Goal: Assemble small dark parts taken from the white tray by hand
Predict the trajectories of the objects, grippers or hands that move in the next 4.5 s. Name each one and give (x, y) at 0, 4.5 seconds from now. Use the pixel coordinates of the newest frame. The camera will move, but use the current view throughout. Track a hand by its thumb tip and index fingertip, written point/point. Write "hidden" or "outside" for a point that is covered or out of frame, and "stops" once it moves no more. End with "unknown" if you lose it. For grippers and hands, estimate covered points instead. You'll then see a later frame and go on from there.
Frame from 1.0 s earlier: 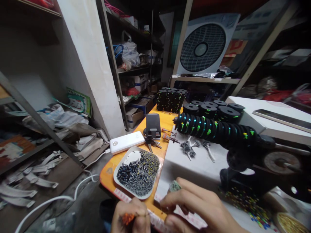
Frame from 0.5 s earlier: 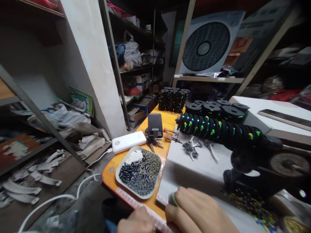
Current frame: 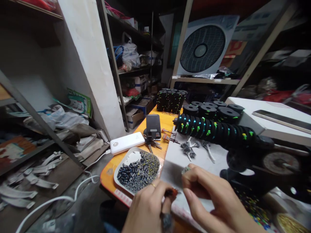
bundle of small gray beads: (166, 221) (113, 185)
thin dark wire bunch with orange tips: (171, 194) (164, 186)
left hand: (166, 195)/(174, 196) (118, 187)/(109, 183)
right hand: (188, 190)/(191, 200) (181, 190)/(173, 192)

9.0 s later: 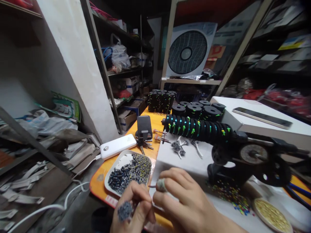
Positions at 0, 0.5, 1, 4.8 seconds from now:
bundle of small gray beads: hidden hidden (123, 198) (137, 187)
thin dark wire bunch with orange tips: (153, 186) (153, 186) (153, 186) (164, 182)
right hand: (158, 204)/(156, 201) (171, 153)/(160, 151) (157, 203)/(153, 208) (187, 180)/(185, 182)

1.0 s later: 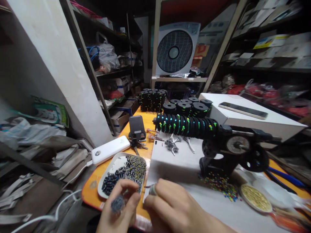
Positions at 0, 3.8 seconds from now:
bundle of small gray beads: (118, 205) (132, 191)
thin dark wire bunch with orange tips: (148, 187) (158, 182)
left hand: (143, 189)/(139, 189) (136, 187)/(139, 195)
right hand: (153, 205)/(149, 211) (180, 178)/(178, 180)

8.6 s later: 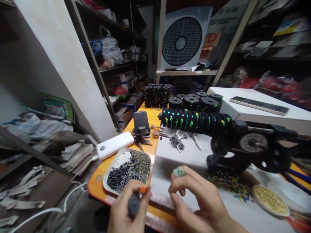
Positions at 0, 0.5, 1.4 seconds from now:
bundle of small gray beads: (134, 205) (155, 179) (154, 176)
thin dark wire bunch with orange tips: (143, 190) (164, 173) (161, 177)
left hand: (153, 188)/(154, 192) (156, 180)/(155, 165) (160, 180)/(166, 175)
right hand: (178, 194)/(174, 198) (175, 182)/(170, 185) (172, 181)/(164, 178)

